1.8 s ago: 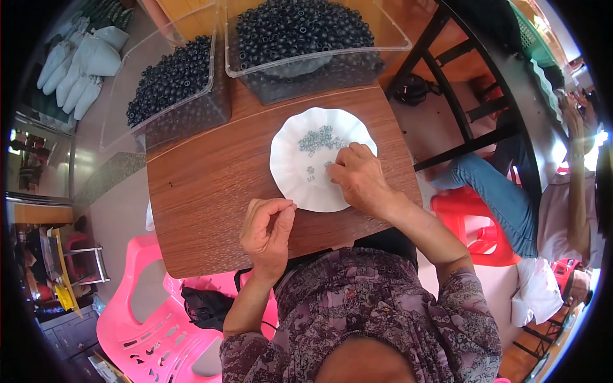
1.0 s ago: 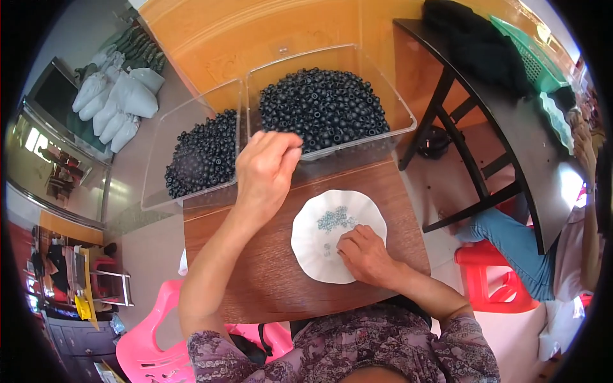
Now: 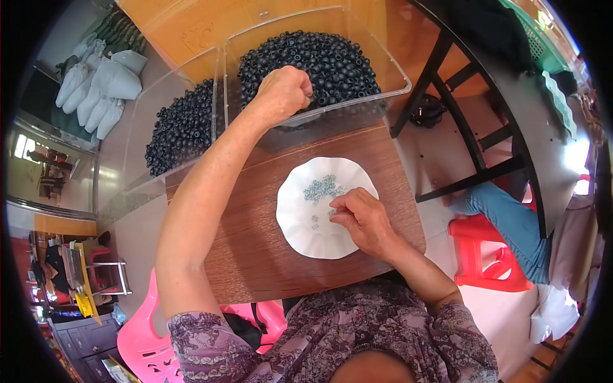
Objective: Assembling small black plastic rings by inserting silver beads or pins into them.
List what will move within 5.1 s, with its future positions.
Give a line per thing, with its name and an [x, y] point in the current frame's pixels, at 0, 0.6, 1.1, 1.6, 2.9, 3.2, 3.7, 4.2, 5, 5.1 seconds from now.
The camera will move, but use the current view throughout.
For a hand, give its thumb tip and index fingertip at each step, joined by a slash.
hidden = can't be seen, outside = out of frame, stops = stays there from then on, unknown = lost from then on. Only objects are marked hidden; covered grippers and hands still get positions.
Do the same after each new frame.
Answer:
black plastic ring: hidden hidden [269, 100] [312, 221] [326, 233] [328, 234] [330, 236] [330, 235] [317, 219] [315, 217]
small silver spring: hidden hidden [332, 210] [324, 218] [331, 234] [330, 233] [333, 234] [334, 234] [318, 219] [315, 217]
left hand: [308, 102]/[302, 94] [300, 103]/[297, 97] [263, 105]/[271, 97] [305, 224]/[312, 213] [325, 238]/[325, 225] [327, 239]/[327, 225] [329, 240]/[329, 227] [329, 239]/[329, 228] [319, 223]/[326, 215] [310, 219]/[319, 211]
right hand: [337, 216]/[338, 206] [337, 212]/[337, 210] [339, 213]/[337, 211] [333, 221]/[329, 213] [335, 239]/[338, 232] [335, 239]/[338, 232] [337, 241]/[337, 235] [340, 240]/[341, 231] [340, 233]/[325, 219] [336, 222]/[326, 211]

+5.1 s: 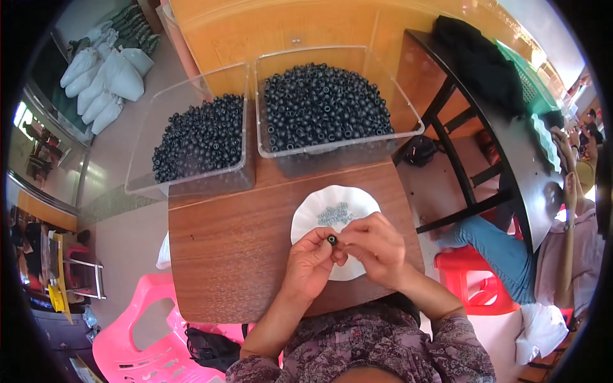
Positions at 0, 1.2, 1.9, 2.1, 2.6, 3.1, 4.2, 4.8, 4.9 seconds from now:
black plastic ring: [332, 239] [330, 235] [326, 232] [326, 234] [341, 253] [346, 262] [349, 260] stops
small black plastic pin: hidden hidden hidden [342, 165] [357, 242] [358, 257] stops
small silver spring: [332, 239] [330, 235] [326, 232] [326, 234] [341, 253] [346, 262] [348, 260] hidden hidden
left hand: [328, 240]/[335, 234] [326, 236]/[330, 230] [324, 235]/[327, 228] [323, 237]/[326, 230] [337, 256]/[341, 250] [341, 264]/[345, 258] [344, 264]/[349, 255] [350, 264]/[348, 254] [350, 264]/[349, 254]
right hand: [354, 244]/[347, 233] [326, 122]/[324, 119] [331, 114]/[332, 110] [348, 164]/[342, 156] [360, 244]/[358, 235] [361, 262]/[362, 251] stops

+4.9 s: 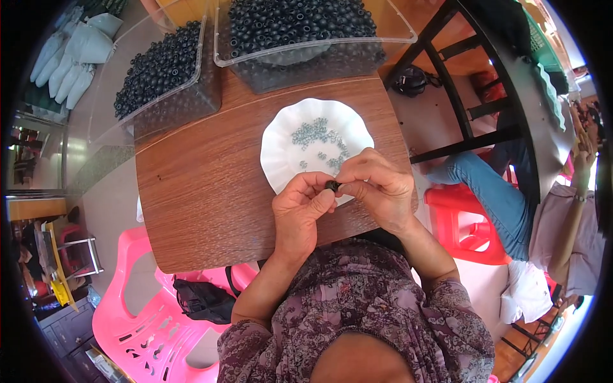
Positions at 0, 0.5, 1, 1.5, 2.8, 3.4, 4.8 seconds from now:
black plastic ring: [331, 186] [333, 185] [334, 183] [334, 180] [327, 178] [318, 181] hidden
left hand: [331, 191]/[329, 179] [334, 188]/[332, 179] [330, 186]/[332, 179] [327, 183]/[333, 176] [311, 179]/[320, 177] [309, 182]/[311, 175] [274, 36]/[275, 27]
right hand: [342, 189]/[342, 178] [347, 185]/[345, 177] [344, 183]/[342, 175] [339, 189]/[341, 170] [331, 183]/[336, 171] [319, 185]/[323, 174] [317, 181]/[314, 175]

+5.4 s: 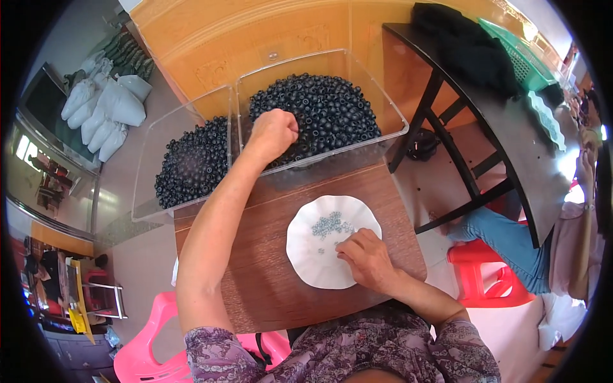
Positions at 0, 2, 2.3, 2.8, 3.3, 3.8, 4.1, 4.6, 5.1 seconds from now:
black plastic ring: hidden [332, 260] [330, 255] [326, 246] [326, 244] [326, 241] [326, 242] [324, 241] [321, 240]
left hand: [293, 134]/[293, 132] [330, 263]/[334, 252] [328, 261]/[333, 250] [323, 247]/[328, 241] [320, 248]/[326, 241] [321, 243]/[326, 237] [321, 243]/[327, 237] unknown
right hand: [345, 255]/[342, 250] [341, 263]/[342, 258] [346, 271]/[335, 259] outside [269, 234]/[259, 231] [324, 94]/[319, 90] [317, 104]/[314, 100] [311, 110]/[310, 107] [323, 127]/[312, 127]

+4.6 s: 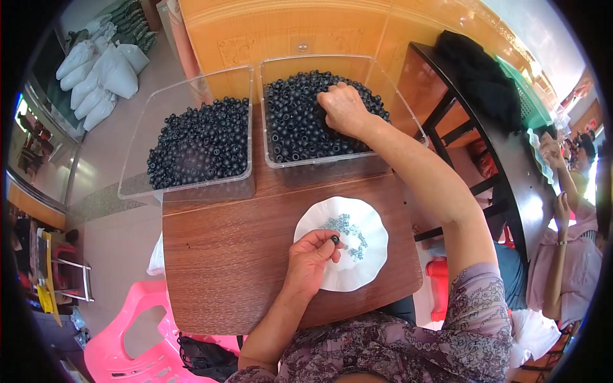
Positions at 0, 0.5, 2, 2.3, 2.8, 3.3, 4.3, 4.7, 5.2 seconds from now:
black plastic ring: [332, 242] [330, 240] hidden [348, 262] [350, 265] [352, 264] [351, 263] stops
small black plastic pin: hidden [343, 127] [355, 261] [355, 262] [355, 264] hidden hidden hidden hidden
small silver spring: [332, 242] [330, 240] hidden [348, 262] hidden hidden hidden hidden hidden
right hand: [330, 109]/[329, 106] [349, 128]/[338, 125] [361, 265]/[359, 257] [361, 262]/[360, 256] [360, 265]/[358, 259] [360, 263]/[360, 257] [356, 268]/[358, 254] [354, 267]/[358, 255] [348, 266]/[352, 256]

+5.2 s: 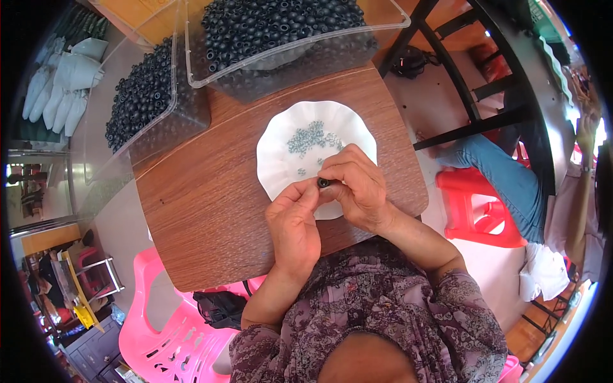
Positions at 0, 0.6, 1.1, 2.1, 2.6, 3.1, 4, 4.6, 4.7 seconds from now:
black plastic ring: [324, 182] [156, 160] hidden hidden hidden hidden hidden hidden hidden
black plastic ring: hidden hidden hidden hidden hidden [274, 112] [310, 178] [315, 178] [317, 179]
small silver spring: hidden hidden hidden hidden [332, 161] [325, 162] [322, 174] [319, 182] hidden
left hand: [310, 186]/[318, 181] [162, 163]/[148, 152] [145, 112]/[119, 98] [248, 56]/[249, 45] [276, 27]/[277, 22] [260, 106]/[275, 97] [302, 181]/[308, 166] [303, 176]/[316, 168] [305, 176]/[317, 168]
right hand: [327, 187]/[327, 175] [340, 172]/[330, 160] [316, 172]/[313, 169] [319, 170]/[313, 167] [339, 162]/[342, 156] [335, 164]/[335, 154] unknown

